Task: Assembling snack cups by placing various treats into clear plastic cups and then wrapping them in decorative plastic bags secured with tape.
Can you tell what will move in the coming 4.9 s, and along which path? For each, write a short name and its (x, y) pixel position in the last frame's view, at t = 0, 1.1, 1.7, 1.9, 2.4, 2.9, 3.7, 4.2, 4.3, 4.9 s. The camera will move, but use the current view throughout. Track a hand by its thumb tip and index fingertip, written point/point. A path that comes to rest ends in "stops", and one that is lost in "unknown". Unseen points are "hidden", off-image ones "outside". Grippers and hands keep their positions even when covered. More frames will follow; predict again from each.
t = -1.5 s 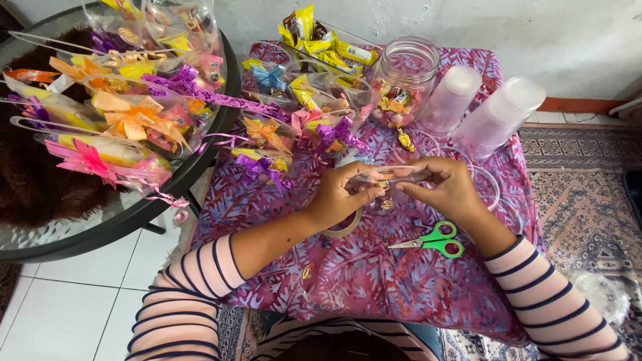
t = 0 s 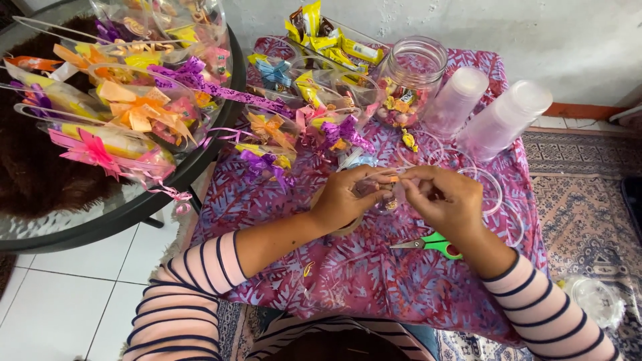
clear plastic cup with candies and loop handle: (384, 193) (383, 192) (384, 192) (385, 193) (385, 192) (383, 192) (385, 190) (392, 190) (390, 184) (396, 172)
left hand: (392, 191)/(393, 178) (391, 194)/(392, 178) (393, 195)/(392, 182) (392, 194)/(391, 182) (395, 196)/(392, 184) (393, 195)/(391, 180) (392, 193)/(392, 177) (384, 190)/(382, 167) (382, 189)/(377, 161) (386, 194)/(382, 156)
right hand: (402, 181)/(401, 176) (401, 181)/(396, 176) (400, 182)/(399, 181) (401, 183)/(400, 181) (405, 184)/(409, 180) (404, 189)/(405, 191) (402, 192)/(405, 195) (398, 211)/(420, 146) (380, 217)/(396, 155) (390, 205)/(401, 158)

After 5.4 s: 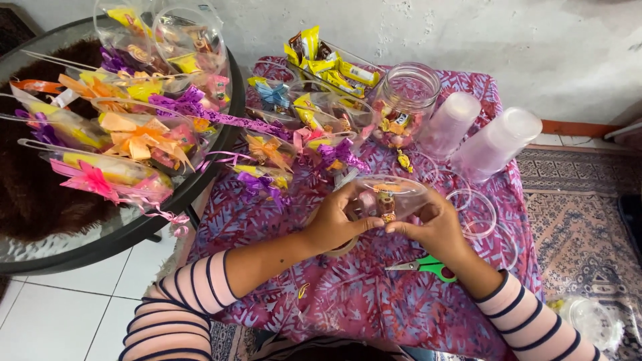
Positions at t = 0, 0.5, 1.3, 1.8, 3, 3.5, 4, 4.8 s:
clear plastic cup with candies and loop handle: (387, 201) (343, 148) (350, 150) (368, 173) (378, 185) (381, 186) (382, 170) (311, 183)
light blue ribbon bow: (351, 190) (351, 190) (418, 198) (465, 168) hidden hidden (377, 195) (377, 195)
left hand: (383, 222)/(378, 189) (356, 185)/(331, 143) (363, 182)/(336, 144) (372, 199)/(356, 162) (375, 206)/(365, 160) (375, 206)/(365, 164) (383, 261)/(393, 267) (381, 274)/(392, 279)
right hand: (384, 232)/(398, 182) (390, 190)/(387, 184) (430, 172)/(429, 168) (476, 152)/(470, 156) (393, 196)/(402, 168) (385, 201)/(393, 172) (381, 185)/(394, 162) (347, 181)/(363, 159)

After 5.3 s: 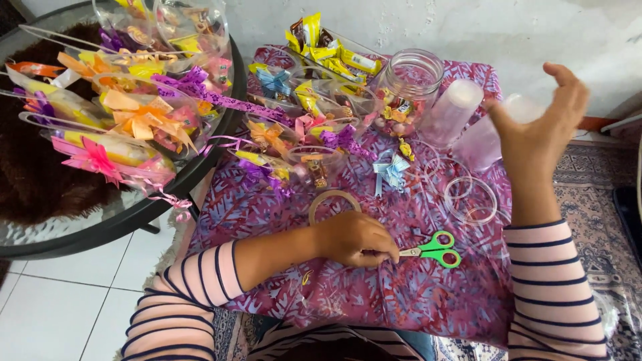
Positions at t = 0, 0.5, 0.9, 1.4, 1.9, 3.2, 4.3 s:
clear plastic cup: hidden hidden hidden (556, 101) (420, 167) (410, 178) (409, 177)
clear plastic cup: (517, 113) (517, 113) (517, 115) (565, 96) (440, 157) (427, 166) (445, 157)
left hand: (386, 258)/(396, 261) (385, 255)/(395, 259) (386, 254)/(396, 256) (385, 251)/(396, 255) (381, 195)/(390, 181) (382, 189)/(380, 199) (376, 183)/(382, 194)
right hand: (487, 102)/(545, 69) (490, 104)/(561, 62) (485, 118)/(533, 77) (522, 97)/(582, 61) (428, 168)/(458, 126) (438, 148)/(462, 139) (429, 166)/(452, 130)

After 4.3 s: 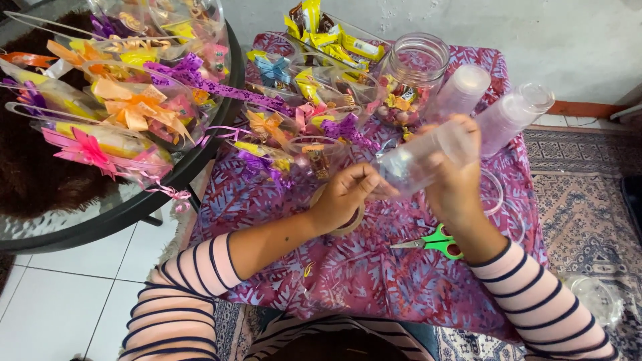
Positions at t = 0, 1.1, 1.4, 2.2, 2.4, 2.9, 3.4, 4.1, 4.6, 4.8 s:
clear plastic cup: (411, 167) (414, 184) (412, 182) (397, 175) (394, 174) (395, 175) stops
clear plastic cup: (449, 146) (524, 103) stops
left hand: (377, 175)/(384, 186) (380, 191)/(386, 187) (383, 190)/(389, 185) (390, 202)/(380, 149) (389, 196)/(379, 150) (392, 200)/(383, 156) (390, 201)/(383, 159) (388, 202)/(387, 168) stops
right hand: (432, 157)/(456, 119) (527, 113)/(585, 85) (400, 216)/(401, 144) (391, 199)/(416, 140) (393, 196)/(413, 143) (390, 197)/(410, 146) (445, 103)/(444, 94) (372, 105)/(384, 93) (374, 90)/(407, 98) (375, 94)/(407, 89)

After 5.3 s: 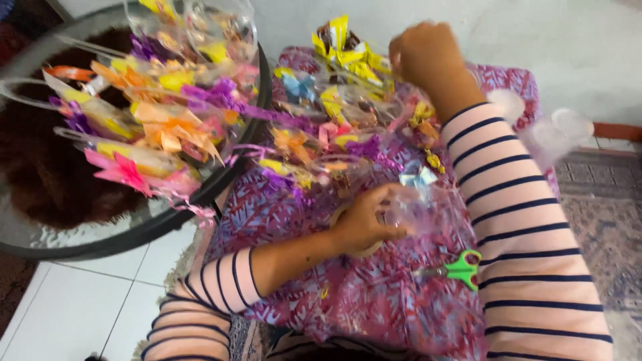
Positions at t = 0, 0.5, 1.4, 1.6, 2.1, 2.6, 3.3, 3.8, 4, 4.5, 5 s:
clear plastic cup: (421, 211) (415, 208) (420, 202) (418, 206) (420, 225) (420, 223) (425, 213) (423, 215) (421, 215) (419, 219) (420, 226)
yellow wrapped snack bar: (379, 63) (378, 66) (421, 63) (443, 140) (445, 180) (442, 177) (519, 180) (491, 215) (460, 218) (435, 220) (416, 230)
left hand: (411, 232)/(412, 193) (410, 226)/(409, 190) (411, 227)/(413, 184) (408, 226)/(417, 188) (410, 246)/(425, 202) (412, 243)/(429, 206) (413, 232)/(421, 193) (416, 235)/(425, 196) (416, 234)/(425, 194) (417, 241)/(425, 194) (419, 256)/(425, 198)
right hand: (401, 61)/(394, 62) (395, 76)/(397, 77) (457, 67)/(465, 72) (482, 148)/(487, 153) (447, 218)/(437, 217) (433, 212)/(447, 208) (500, 183)/(547, 177) (507, 225)/(517, 199) (471, 224)/(471, 196) (434, 228)/(445, 206) (421, 214)/(428, 208)

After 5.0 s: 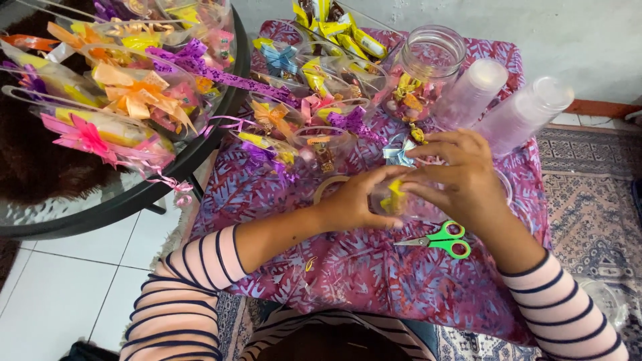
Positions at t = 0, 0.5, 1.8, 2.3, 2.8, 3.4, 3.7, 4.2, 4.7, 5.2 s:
clear plastic cup: (401, 199) (401, 184) (400, 187) (398, 188) (396, 180) (397, 182) (397, 183) (397, 182) (397, 189) (400, 188)
yellow wrapped snack bar: (393, 197) (388, 179) (400, 182) (399, 183) (383, 168) (379, 166) (375, 171) (373, 169) (381, 182) (403, 150)
small wrapped candies: hidden hidden hidden hidden (421, 38) (393, 177) (390, 195) (387, 193) (392, 198) (385, 191)
left hand: (400, 227)/(406, 170) (399, 202)/(395, 163) (396, 204)/(402, 174) (396, 206)/(401, 175) (391, 197)/(391, 159) (387, 201)/(391, 156) (390, 210)/(391, 157) (391, 215)/(394, 158) (387, 215)/(389, 162) (391, 220)/(389, 160)
right hand: (402, 185)/(409, 180) (393, 145)/(398, 126) (392, 99)/(396, 105) (382, 83)/(419, 87) (410, 17)/(446, 35) (391, 154)/(394, 152) (367, 143)/(386, 143) (377, 146)/(387, 144) (385, 163)/(374, 156) (431, 124)/(426, 116)

